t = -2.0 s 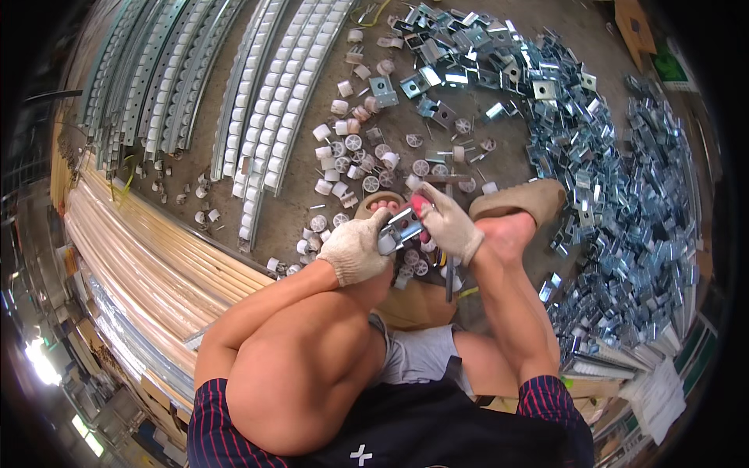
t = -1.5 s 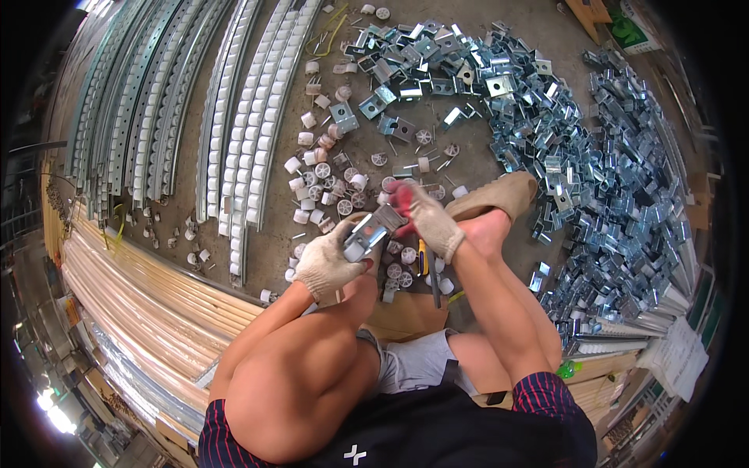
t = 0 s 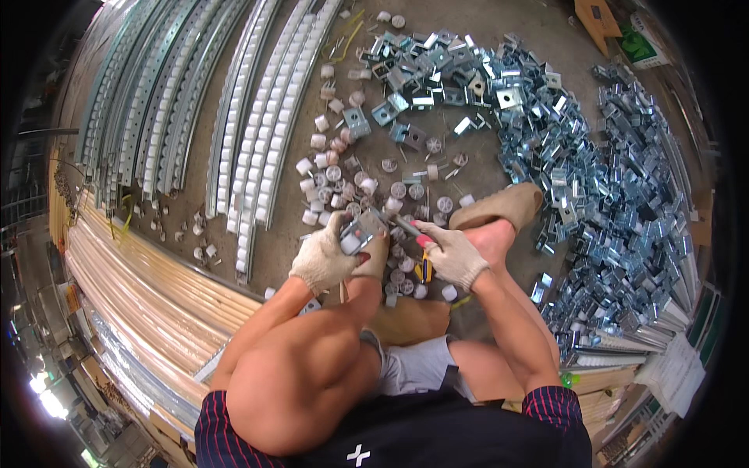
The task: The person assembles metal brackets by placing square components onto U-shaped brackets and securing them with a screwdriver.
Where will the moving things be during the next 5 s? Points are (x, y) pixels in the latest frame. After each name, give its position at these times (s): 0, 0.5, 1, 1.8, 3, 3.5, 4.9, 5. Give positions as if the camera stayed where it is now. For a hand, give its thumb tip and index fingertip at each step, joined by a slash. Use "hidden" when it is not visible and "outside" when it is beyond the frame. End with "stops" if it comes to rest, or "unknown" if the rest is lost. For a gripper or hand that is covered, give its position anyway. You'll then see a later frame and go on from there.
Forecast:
metal rail with white rollers: (307, 292) (304, 291) (271, 292) (284, 273) (305, 272) (297, 272) (381, 250) (382, 249)
hammer with metal handle: (408, 228) (429, 232) (437, 218) (430, 252) (417, 259) stops
shiny metal bracket with hole: (366, 227) (372, 224) (356, 208) (345, 208) (203, 377) (199, 374) stops
shiny metal bracket with hole: (412, 137) (412, 137) (412, 137) (412, 137) (406, 132) (420, 171) (400, 224) (399, 223)
left hand: (367, 256)/(348, 215) (376, 263)/(352, 218) (359, 238)/(340, 209) (240, 277)/(230, 274) (297, 305)/(281, 291) (378, 228)/(356, 190) (389, 261)/(383, 221) (389, 260)/(382, 222)
right hand: (426, 240)/(417, 222) (435, 241)/(426, 223) (437, 238)/(437, 221) (431, 249)/(437, 225) (406, 151)/(411, 123) (425, 178)/(421, 150) (401, 203)/(405, 199) (401, 204)/(406, 199)

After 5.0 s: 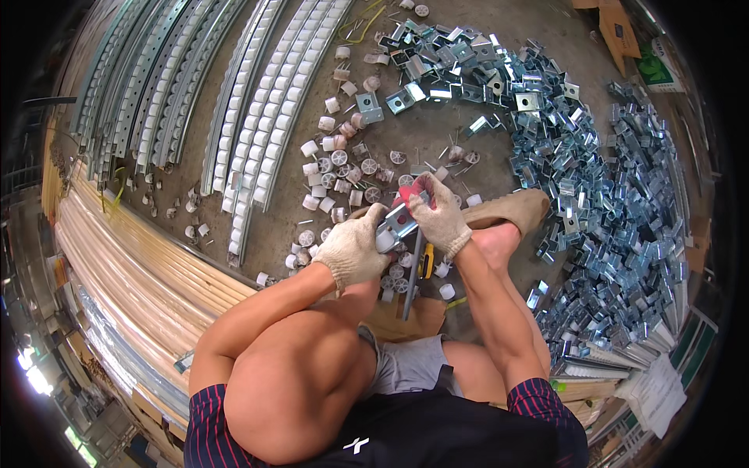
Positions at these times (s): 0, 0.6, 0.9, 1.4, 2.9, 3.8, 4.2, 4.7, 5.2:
metal rail with white rollers: (383, 242) (302, 285) (298, 289) (291, 290) (275, 291) (252, 305) (252, 297) (265, 276) (340, 251)
hammer with metal handle: (415, 260) (415, 260) (430, 231) (446, 220) (471, 206) (441, 227) (431, 221) (428, 226) (435, 252)
shiny metal bracket with hole: (184, 363) (182, 365) (183, 364) (178, 370) (177, 370) (177, 372) (175, 373) (178, 374) (193, 188)
shiny metal bracket with hole: (404, 218) (394, 201) (389, 198) (378, 208) (375, 216) (363, 218) (350, 208) (346, 202) (456, 192)
left hand: (389, 255)/(385, 215) (372, 234)/(369, 205) (366, 234)/(362, 200) (359, 237)/(356, 204) (376, 241)/(355, 202) (361, 236)/(360, 205) (346, 231)/(336, 200) (261, 306)/(247, 288) (288, 276)/(281, 252)
right hand: (406, 198)/(411, 193) (415, 224)/(429, 224) (425, 251)/(429, 241) (472, 239)/(463, 220) (454, 242)/(453, 217) (438, 250)/(433, 224) (438, 248)/(436, 228) (424, 249)/(436, 221) (415, 238)/(401, 215)

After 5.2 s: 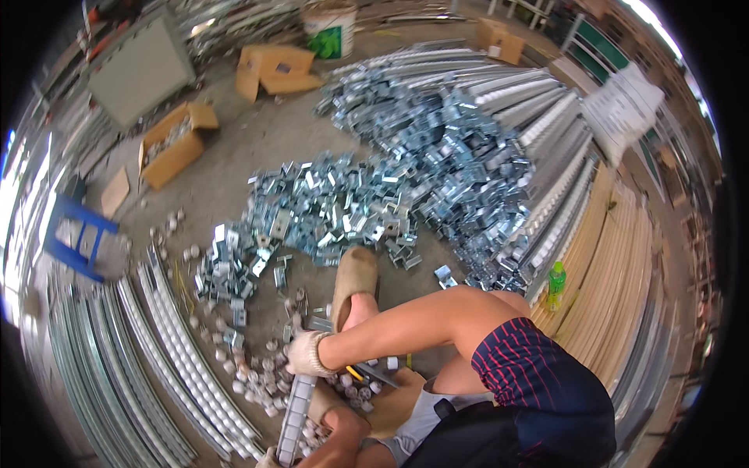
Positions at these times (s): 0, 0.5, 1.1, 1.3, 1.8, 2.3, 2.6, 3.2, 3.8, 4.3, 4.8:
metal rail with white rollers: (295, 419) (242, 259) (525, 106) (528, 88) hidden hidden hidden hidden hidden hidden hidden
metal rail with white rollers: (185, 369) (185, 369) (185, 369) (185, 369) (185, 369) (185, 369) (185, 362) (177, 356) (186, 349) (186, 366) (323, 448)
shiny metal bracket with hole: (177, 444) (115, 130) (547, 29) hidden hidden hidden hidden hidden hidden hidden hidden
shiny metal bracket with hole: (300, 330) (381, 278) (494, 194) hidden hidden hidden hidden hidden hidden hidden hidden
left hand: (293, 455)/(276, 447) (275, 412)/(243, 382) (285, 417)/(270, 393) (286, 418)/(271, 396) (261, 424)/(248, 415) (241, 419)/(221, 431) (235, 423)/(223, 437) (221, 421)/(225, 426) (259, 404)/(231, 405) (260, 441)/(249, 447) outside
right hand: (317, 372)/(300, 370) (376, 372)/(367, 350) (499, 131)/(493, 137) (513, 73)/(499, 84) (421, 166)/(415, 168) (347, 285)/(344, 285) (342, 296)/(337, 297) (340, 315)/(334, 315) (336, 325)/(331, 325) (336, 329)/(331, 329) (307, 303)/(306, 296)

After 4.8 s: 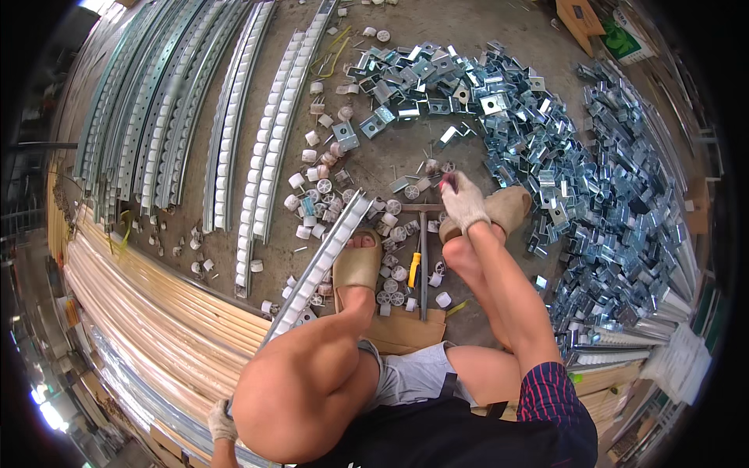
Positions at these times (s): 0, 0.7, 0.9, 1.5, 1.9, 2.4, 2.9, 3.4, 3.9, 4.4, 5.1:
metal rail with white rollers: (300, 301) (273, 303) (283, 303) (336, 255) (335, 254) (333, 260) (342, 265) (348, 271) (345, 267) (307, 309) (294, 306)
hammer with metal handle: (424, 255) (424, 255) (424, 255) (424, 255) (424, 255) (424, 255) (424, 255) (424, 255) (424, 255) (417, 252) (456, 222)
shiny metal bracket with hole: (454, 135) (443, 141) (436, 175) (369, 238) (372, 245) (420, 189) (365, 246) (366, 251) (367, 245) (361, 238) (353, 228)
left hand: (245, 411)/(232, 408) (325, 239)/(305, 216) (335, 245)/(318, 226) (361, 270)/(348, 247) (351, 268)/(341, 252) (353, 276)/(343, 260) (358, 281)/(350, 256) (362, 284)/(354, 253) (357, 283)/(354, 245) (354, 279)/(344, 244) (345, 273)/(335, 239)
right hand: (442, 183)/(443, 177) (459, 154)/(462, 145) (431, 178)/(432, 174) (384, 227)/(384, 225) (393, 238)/(397, 234) (446, 176)/(445, 175) (375, 228)/(375, 225) (379, 231)/(376, 225) (395, 221)/(387, 219) (412, 272)/(425, 270) (460, 251)/(458, 227)

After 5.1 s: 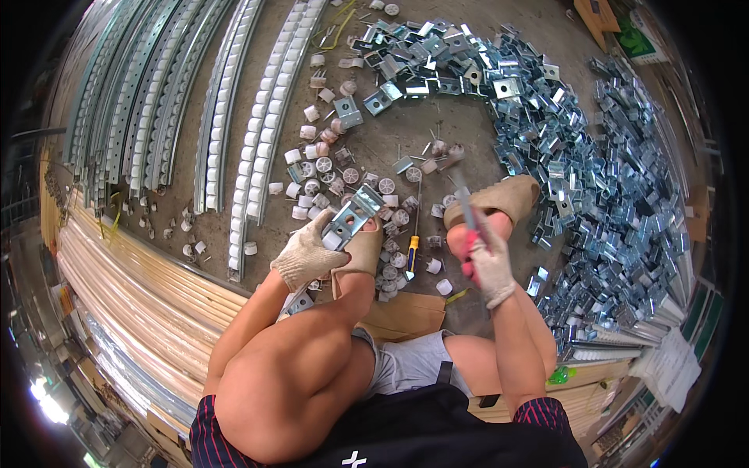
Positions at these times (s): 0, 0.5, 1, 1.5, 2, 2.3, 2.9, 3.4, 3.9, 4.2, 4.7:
metal rail with white rollers: (293, 298) (298, 303) (299, 302) (295, 300) (297, 299) (297, 299) (291, 296) (244, 334) (265, 310) (292, 297) (85, 329)
hammer with metal handle: (466, 208) (481, 192) (415, 228) (464, 200) (426, 238) (412, 240) (409, 219) (415, 207) (410, 228) (438, 238) (423, 238)
shiny metal bracket with hole: (357, 212) (367, 217) (361, 225) (356, 219) (357, 219) (355, 222) (346, 220) (318, 220) (333, 218) (356, 200) (272, 358)
left hand: (347, 259)/(336, 221) (354, 259)/(345, 225) (352, 256)/(345, 222) (349, 253)/(339, 217) (351, 253)/(340, 218) (354, 253)/(340, 216) (351, 255)/(333, 219) (308, 263)/(292, 235) (354, 365)/(341, 320) (398, 368)/(395, 321) (415, 389)/(416, 335)
right hand: (469, 239)/(468, 213) (458, 244)/(445, 214) (448, 243)/(447, 238) (466, 235)/(461, 228) (447, 248)/(444, 232) (438, 252)/(435, 242) (424, 246)/(422, 241) (412, 230)/(423, 218) (410, 246)/(416, 227) (447, 240)/(449, 225) (520, 169)/(525, 162)

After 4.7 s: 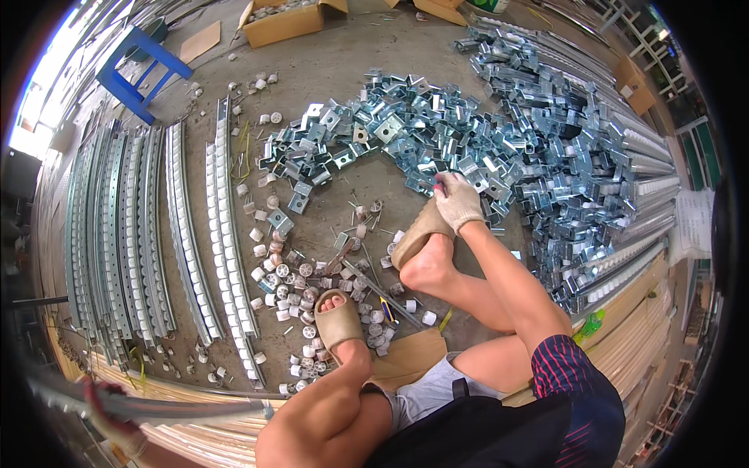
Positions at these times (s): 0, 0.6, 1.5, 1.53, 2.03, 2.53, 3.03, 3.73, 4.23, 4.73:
metal rail with white rollers: (140, 409) (265, 356) (299, 381) (299, 383) (323, 325) (324, 326) (329, 328) (334, 329) (331, 333) (318, 335)
shiny metal bracket with hole: (264, 409) (260, 449) outside outside hidden hidden hidden hidden hidden hidden
shiny metal bracket with hole: hidden (423, 174) (360, 283) (359, 284) (345, 293) (339, 300) (338, 303) (339, 305) (338, 311) (328, 314)
left hand: (383, 406)/(368, 366) (368, 409)/(352, 370) (330, 316)/(304, 295) (334, 318)/(305, 295) (345, 331)/(326, 309) (345, 334)/(326, 301) (342, 326)/(331, 302) (345, 332)/(334, 309) (347, 330)/(331, 311) (340, 341)/(323, 311)
right hand: (436, 187)/(438, 177) (424, 182)/(425, 172) (362, 288)/(358, 265) (360, 289)/(356, 268) (343, 303)/(342, 278) (339, 282)/(344, 283) (340, 278)/(340, 281) (332, 284)/(336, 283) (330, 291)/(337, 291) (333, 285)/(341, 272)

